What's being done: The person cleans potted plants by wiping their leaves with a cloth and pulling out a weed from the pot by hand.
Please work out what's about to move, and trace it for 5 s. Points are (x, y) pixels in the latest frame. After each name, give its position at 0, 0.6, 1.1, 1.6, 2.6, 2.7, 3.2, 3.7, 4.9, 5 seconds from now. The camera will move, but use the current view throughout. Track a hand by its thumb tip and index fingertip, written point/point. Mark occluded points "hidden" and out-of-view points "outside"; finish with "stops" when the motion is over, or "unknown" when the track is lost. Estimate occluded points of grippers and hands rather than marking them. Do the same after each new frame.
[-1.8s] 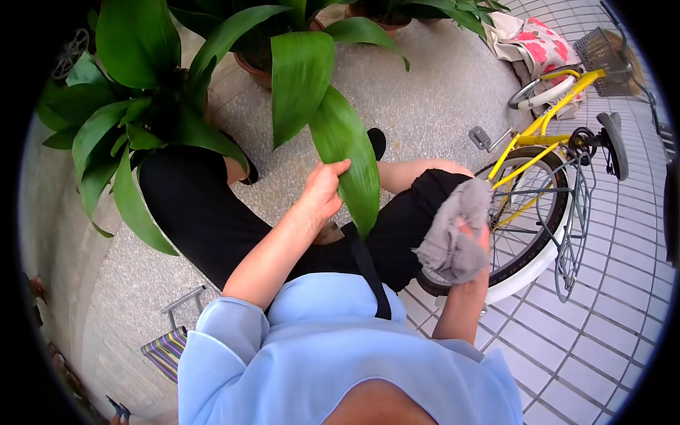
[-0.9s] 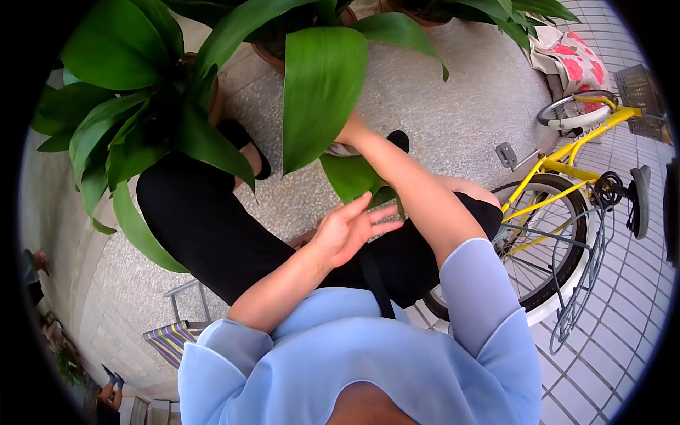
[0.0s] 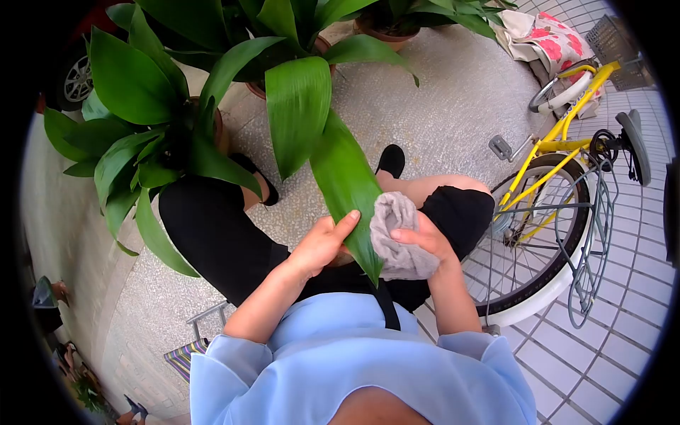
grey cloth: (399, 238) (505, 112) (501, 82) (506, 83) (407, 127) (413, 126) (383, 100) (321, 93) (341, 83) (337, 84)
left hand: (353, 214)/(365, 226) (361, 181)/(350, 158) (417, 72)/(401, 68) (387, 50)/(385, 48) (370, 97)/(374, 92) (372, 99)/(375, 93) (378, 125)/(376, 113) (368, 141)/(368, 127) (370, 158)/(375, 147) (367, 164)/(374, 158)
right hand: (397, 233)/(382, 207) (556, 138)/(540, 102) (527, 91)/(516, 73) (539, 90)/(522, 72) (401, 124)/(391, 113) (409, 124)/(397, 114) (374, 120)/(374, 95) (315, 111)/(319, 96) (332, 85)/(319, 96) (327, 97)/(320, 98)

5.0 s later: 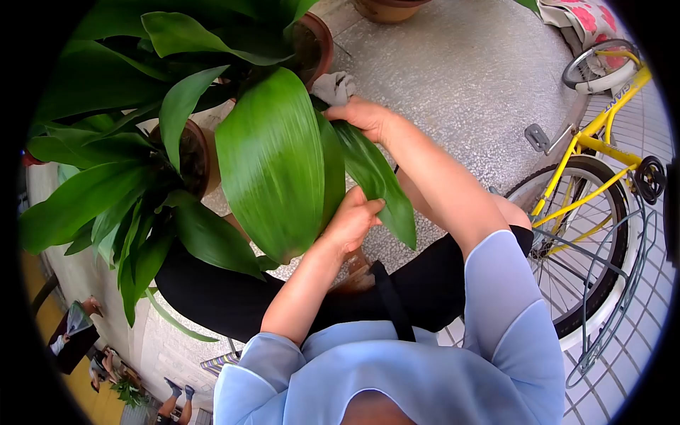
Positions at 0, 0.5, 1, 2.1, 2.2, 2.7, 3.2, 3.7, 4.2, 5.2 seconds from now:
grey cloth: (334, 88) (403, 168) (510, 255) (397, 231) (415, 242) (413, 225) (504, 256) (338, 124) (401, 201) (502, 226)
left hand: (382, 200)/(391, 187) (366, 170)/(378, 163) (372, 193)/(378, 155) (344, 170)/(362, 150) (350, 171)/(359, 147) (365, 181)/(374, 160) (378, 194)/(383, 164) (384, 204)/(385, 179) (340, 183)/(363, 173) (406, 320)/(413, 291)
right hand: (321, 112)/(314, 110) (397, 179)/(388, 154) (496, 258)/(508, 235) (396, 252)/(401, 222) (417, 239)/(419, 217) (391, 224)/(391, 192) (473, 271)/(489, 238) (336, 150)/(350, 116) (384, 210)/(386, 170) (507, 257)/(508, 211)

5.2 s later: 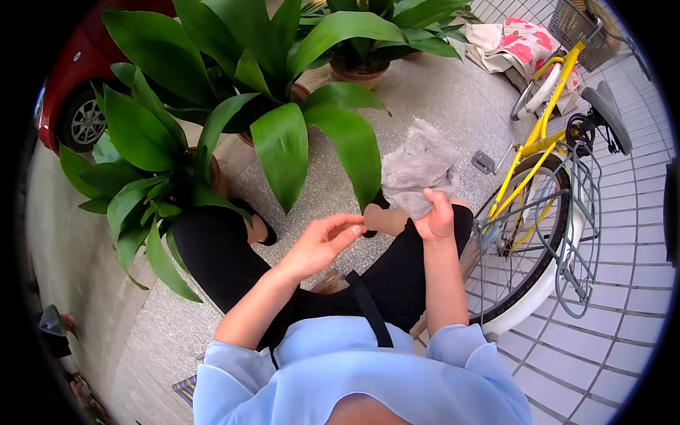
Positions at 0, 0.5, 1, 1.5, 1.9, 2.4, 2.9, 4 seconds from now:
grey cloth: (420, 170) (378, 209) (261, 224) (261, 236) (275, 287) (304, 299) (307, 295) (294, 300)
left hand: (359, 231)/(365, 220) (370, 214)/(344, 152) (290, 266)/(264, 234) (301, 275)/(268, 246) (270, 303)/(253, 279) (279, 300)/(238, 262) (267, 305)/(241, 272) (273, 313)/(256, 302)
right hand: (430, 189)/(423, 163) (380, 236)/(371, 195) (305, 260)/(295, 233) (263, 285)/(256, 229) (290, 315)/(285, 211) (329, 293)/(312, 252) (339, 260)/(330, 225) (308, 286)/(308, 266)

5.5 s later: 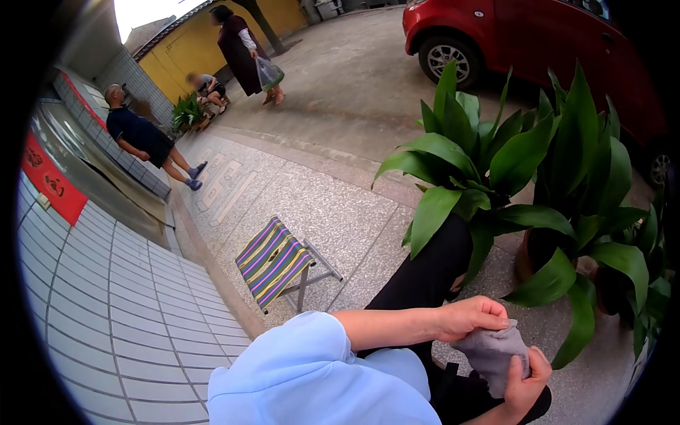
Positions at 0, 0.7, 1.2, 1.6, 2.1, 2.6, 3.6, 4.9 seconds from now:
grey cloth: (495, 356) (498, 352) (501, 336) (520, 367) (496, 347) (502, 349) (537, 338) (615, 347)
left hand: (509, 320)/(505, 330) (508, 311)/(503, 314) (502, 296)/(498, 290) (571, 295)/(564, 289) (541, 272)/(531, 269) (528, 274)/(526, 277) (513, 286)/(520, 288) (561, 239)/(565, 244)
right hand: (513, 358)/(517, 356) (500, 368)/(514, 364) (503, 372)/(516, 365) (571, 383)/(568, 328) (513, 366)/(518, 332) (528, 384)/(531, 343) (575, 374)/(581, 323) unknown

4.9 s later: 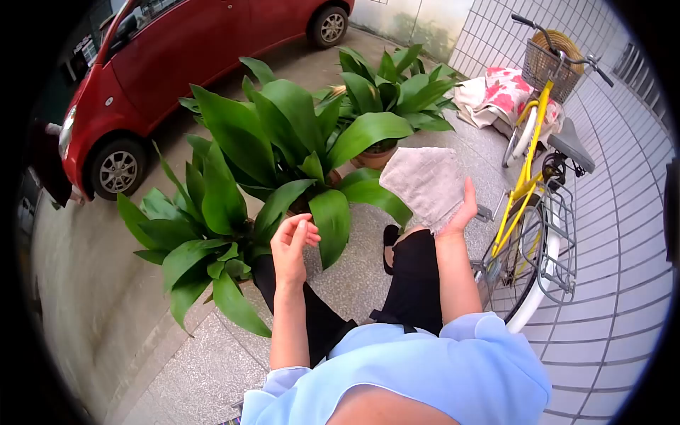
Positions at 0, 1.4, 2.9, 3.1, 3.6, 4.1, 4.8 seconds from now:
grey cloth: (425, 186) (381, 159) (357, 149) (359, 144) (398, 197) (407, 256) (448, 209)
left hand: (305, 222)/(311, 217) (362, 157)/(360, 120) (381, 183)/(374, 151) (391, 186)/(375, 151) (404, 231)/(398, 213) (364, 225)/(384, 221) (384, 253)/(387, 232)
right hand: (469, 179)/(446, 164) (385, 136)/(377, 130) (387, 150)/(370, 147) (397, 133)/(363, 136) (400, 184)/(379, 173) (408, 244)/(398, 228) (446, 233)/(448, 203)

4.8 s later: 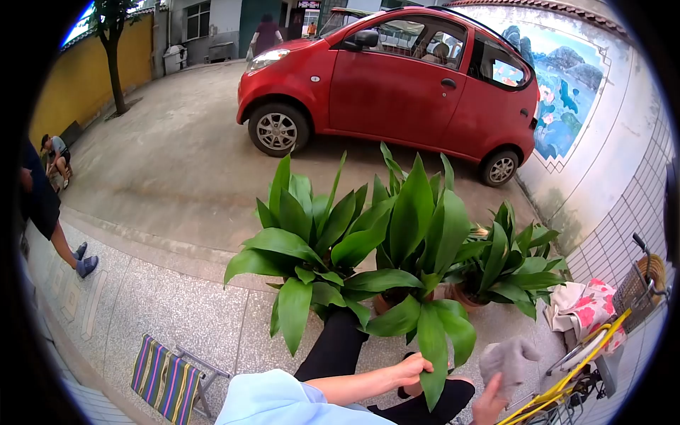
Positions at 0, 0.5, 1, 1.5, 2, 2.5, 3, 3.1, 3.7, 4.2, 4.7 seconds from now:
grey cloth: (507, 363) (427, 335) (428, 344) (430, 357) (428, 348) (423, 356) (418, 363) (429, 366) (443, 394) (440, 388) (456, 394)
left hand: (434, 369)/(447, 357) (420, 380)/(436, 372) (422, 376)/(438, 366) (411, 339)/(437, 348) (415, 343)/(436, 352) (427, 367)/(436, 372) (412, 362)/(426, 373) (415, 363)/(431, 373) (440, 344)/(449, 349) (444, 360)/(446, 364) (424, 330)/(421, 329)
right hand: (493, 379)/(510, 360) (415, 336)/(425, 329) (407, 328)/(408, 320) (421, 382)/(430, 363) (421, 360)/(423, 354) (403, 317)/(405, 309) (423, 373)/(416, 369) (430, 383)/(427, 371) (439, 401)/(437, 400) (440, 383)/(446, 370) (479, 382)/(478, 375)

